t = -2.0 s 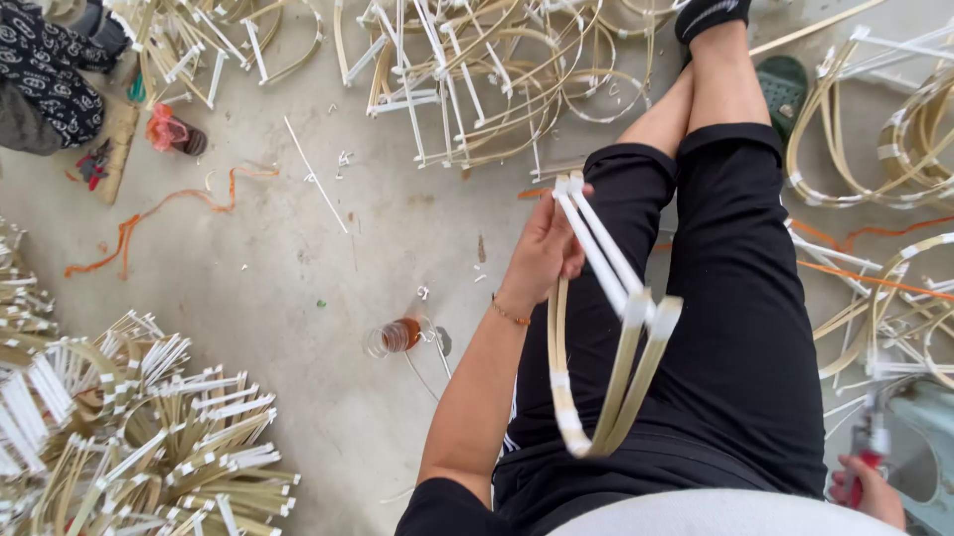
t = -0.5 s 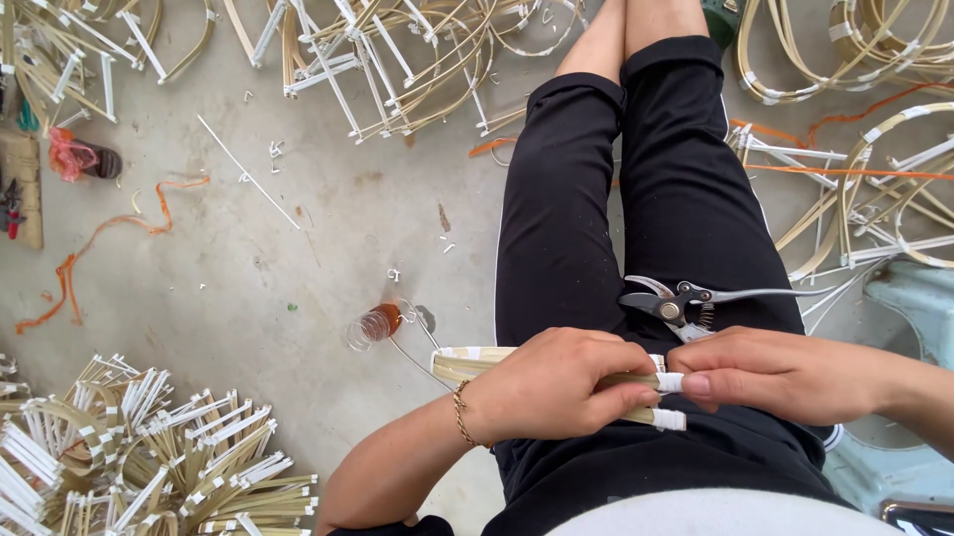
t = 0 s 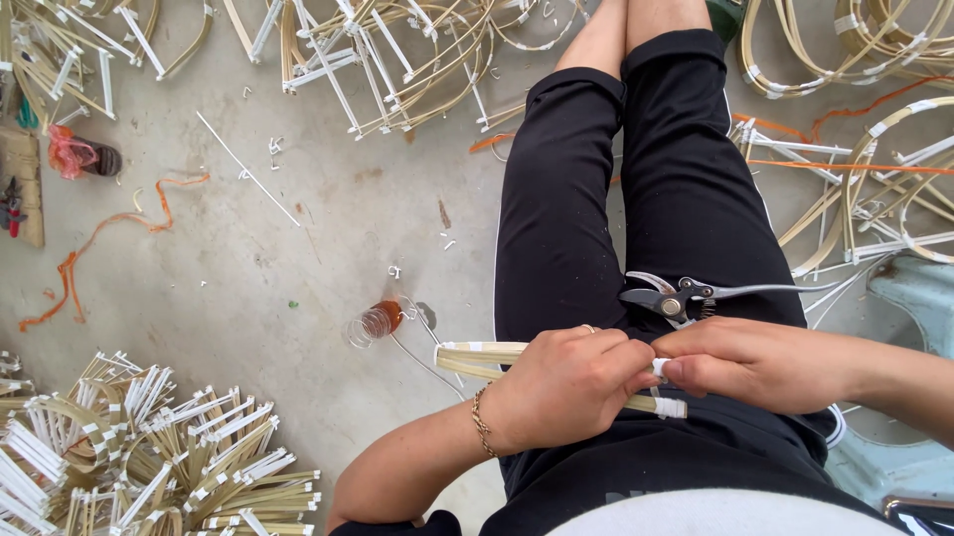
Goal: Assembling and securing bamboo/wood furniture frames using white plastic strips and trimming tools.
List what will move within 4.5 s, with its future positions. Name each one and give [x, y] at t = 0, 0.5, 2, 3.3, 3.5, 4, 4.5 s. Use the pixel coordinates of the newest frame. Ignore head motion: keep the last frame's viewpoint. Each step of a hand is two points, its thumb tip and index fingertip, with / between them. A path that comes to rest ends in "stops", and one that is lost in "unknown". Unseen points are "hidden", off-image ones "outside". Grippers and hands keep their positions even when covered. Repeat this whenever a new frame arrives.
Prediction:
U-shaped bamboo frame with white crossbars: [559, 375] [567, 324] [618, 340] [609, 260] [646, 240] [693, 182] outside
red-handled pruning shears: [698, 305] [698, 305] [750, 242] [740, 276] [731, 312] [724, 290] [724, 290]
left hand: [653, 381]/[638, 371] [586, 260]/[599, 212] [608, 222]/[623, 195] [593, 164]/[615, 157] [566, 135]/[591, 118] [576, 160]/[568, 111] [409, 61]/[397, 71]
right hand: [665, 366]/[674, 384] [754, 359]/[767, 262] [728, 296]/[726, 266] [773, 326]/[788, 265] [757, 356]/[767, 269] [721, 270]/[722, 256] [863, 304]/[876, 276]

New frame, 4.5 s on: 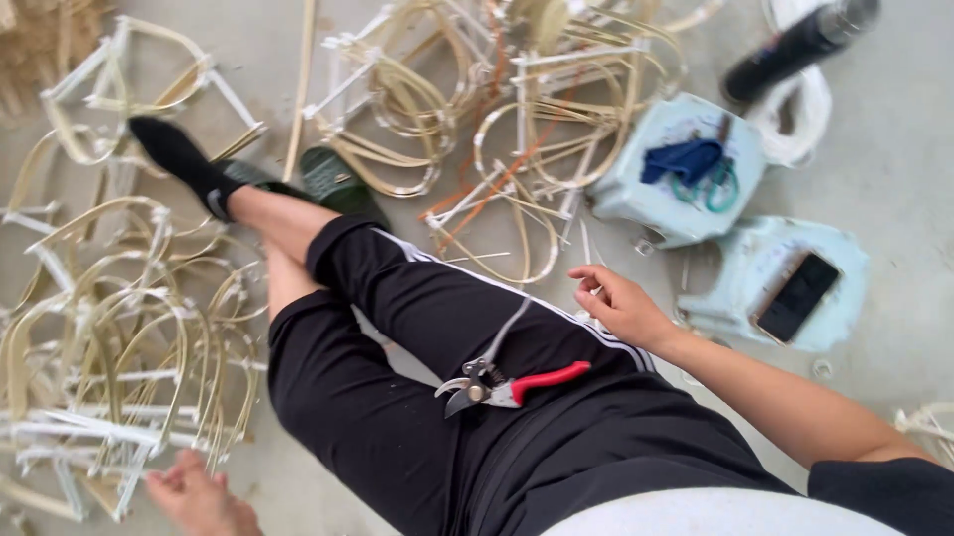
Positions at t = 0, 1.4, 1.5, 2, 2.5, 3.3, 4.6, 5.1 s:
U-shaped bamboo frame with white crossbars: [581, 97] [581, 97] [581, 97] [581, 97] [581, 97] [502, 125] [416, 310] [382, 346]
left hand: [172, 461]/[176, 469] [326, 387]/[286, 380] [329, 382]/[288, 375] [317, 363]/[280, 358] [322, 394]/[283, 392] [388, 363]/[361, 349] outside [360, 528]/[361, 507]
right hand: [581, 301]/[572, 276] [624, 245]/[624, 239] [608, 272]/[607, 264] [744, 267]/[809, 284] [641, 206]/[664, 181] [592, 172]/[572, 111] [436, 319]/[405, 310] [426, 333]/[401, 325]

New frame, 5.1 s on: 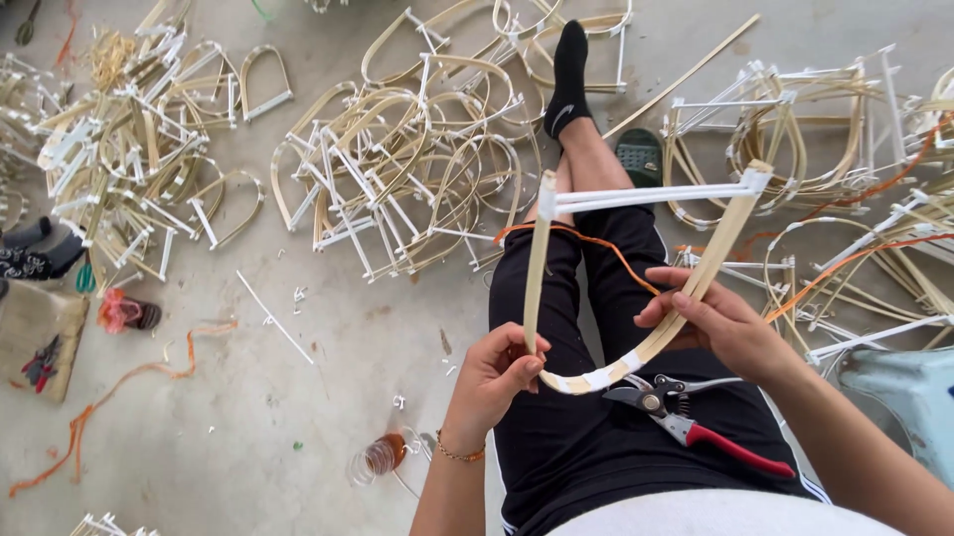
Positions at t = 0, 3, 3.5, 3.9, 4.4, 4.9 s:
U-shaped bamboo frame with white crossbars: [634, 275] hidden hidden hidden [595, 452] [623, 479]
red-handled pruning shears: [678, 414] hidden hidden [685, 373] [717, 400] [723, 440]

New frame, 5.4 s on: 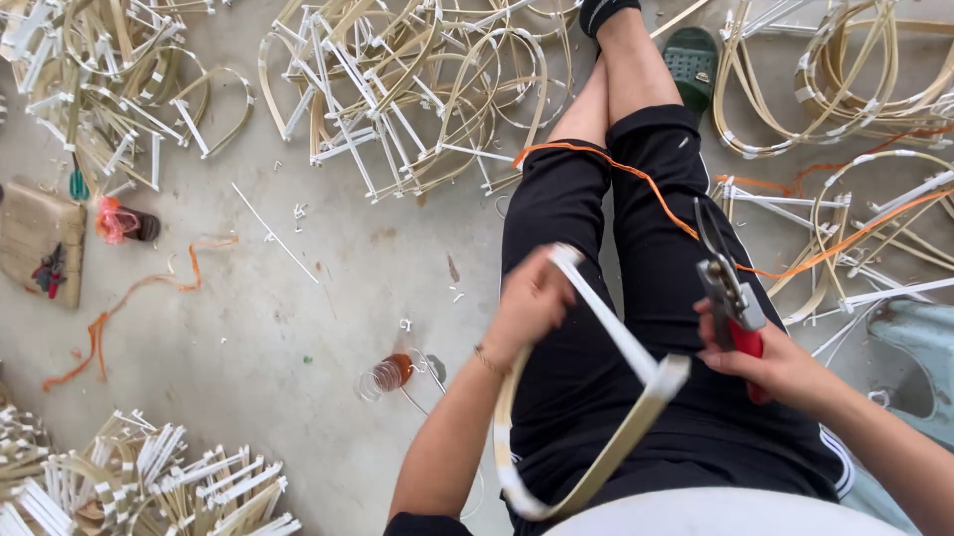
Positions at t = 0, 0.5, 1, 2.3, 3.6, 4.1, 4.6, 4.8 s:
U-shaped bamboo frame with white crossbars: [584, 384] [567, 398] [593, 402] [613, 341] [617, 248] [391, 52] [391, 52] hidden
U-shaped bamboo frame with white crossbars: [879, 223] [879, 223] [879, 223] [879, 223] [879, 223] [879, 223] [883, 186] [715, 154]
red-handled pruning shears: [727, 298] [668, 271] [710, 356] [809, 260] hidden [763, 290] [763, 290] hidden
left hand: [559, 283]/[574, 256] [590, 334]/[601, 290] [610, 312]/[628, 294] [565, 254]/[579, 230] [550, 292]/[549, 256] [540, 232]/[504, 198] [566, 238]/[546, 214] [566, 239]/[561, 214]
right hand: [707, 361]/[698, 318] [654, 333]/[638, 284] [734, 421]/[699, 327] [772, 301]/[796, 274] [717, 284]/[714, 242] [775, 234]/[781, 225] [766, 219]/[751, 224] [665, 303]/[654, 291]

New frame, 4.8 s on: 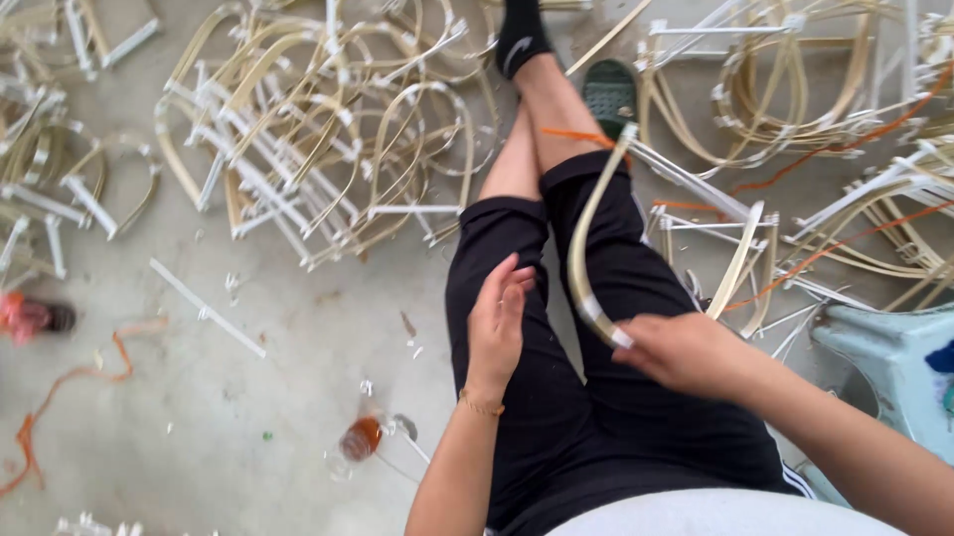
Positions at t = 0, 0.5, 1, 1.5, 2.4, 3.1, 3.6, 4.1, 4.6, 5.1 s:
U-shaped bamboo frame with white crossbars: [663, 246] [571, 345] [543, 427] [538, 462] [644, 346] [605, 324] [616, 345] [559, 348] [561, 356] [572, 317]
dark blue cloth: [941, 360] [941, 360] [941, 360] [941, 360] [941, 360] [618, 330] [609, 224] [556, 336] [572, 245] [605, 327]
left hand: [522, 289]/[515, 260] [518, 325]/[503, 284] [474, 325]/[462, 291] [464, 336]/[478, 304] [534, 329]/[537, 305] [582, 336]/[586, 328] [556, 379]/[565, 336] [555, 384]/[563, 364] [559, 390]/[567, 358] [485, 370]/[444, 333]
right hand: [626, 347]/[615, 332] [668, 307]/[678, 249] [656, 373]/[653, 314] [666, 450]/[670, 393] [726, 367]/[730, 318] [614, 314]/[608, 277] [607, 229]/[632, 205] [583, 235]/[601, 204] [564, 267]/[578, 259] [589, 328]/[572, 310]

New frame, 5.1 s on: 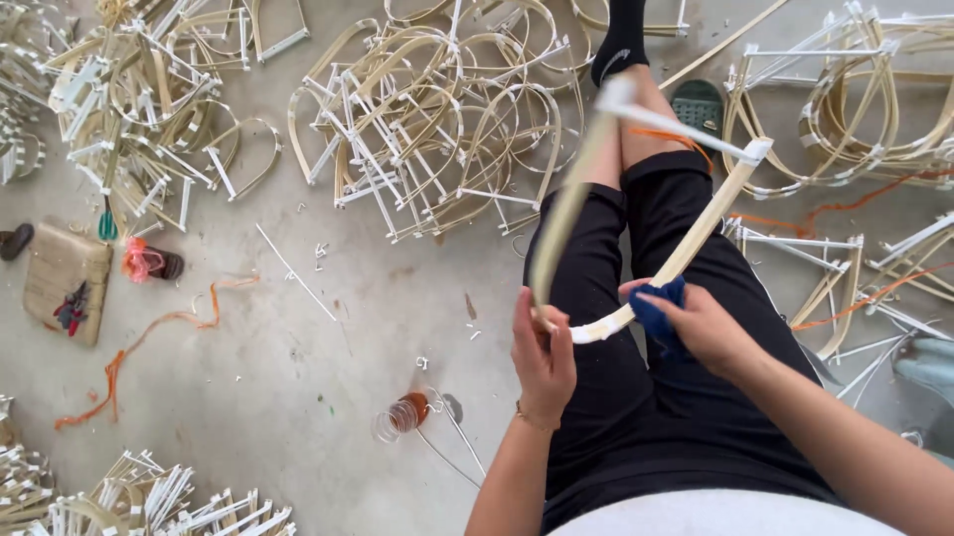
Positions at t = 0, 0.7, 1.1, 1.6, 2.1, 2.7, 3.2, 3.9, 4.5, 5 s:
U-shaped bamboo frame with white crossbars: [641, 223] [684, 275] [662, 274] [630, 289] [620, 323] [496, 353] [535, 342] [647, 425] [667, 442] [614, 385]
red-handled pruning shears: hidden hidden hidden hidden hidden [778, 319] [765, 305] [799, 361] [756, 399] [754, 311]
dark blue cloth: [659, 310] [707, 200] [690, 223] [693, 274] [723, 359] [912, 349] outside hidden hidden hidden
left hand: [545, 322]/[510, 286] [620, 360]/[633, 324] [623, 352]/[633, 334] [588, 330]/[612, 318] [516, 276]/[508, 246] [473, 251]/[502, 251] [604, 269]/[608, 279] [672, 331]/[694, 318] [669, 362]/[685, 361] [552, 285]/[561, 267]
right hand: [643, 305]/[627, 292] [680, 216]/[728, 160] [660, 233]/[707, 168] [671, 281]/[666, 271] [683, 372]/[690, 335] [893, 356]/[926, 346] [770, 333]/[821, 316] [818, 430]/[804, 369] [782, 458]/[735, 368] [739, 372]/[723, 336]

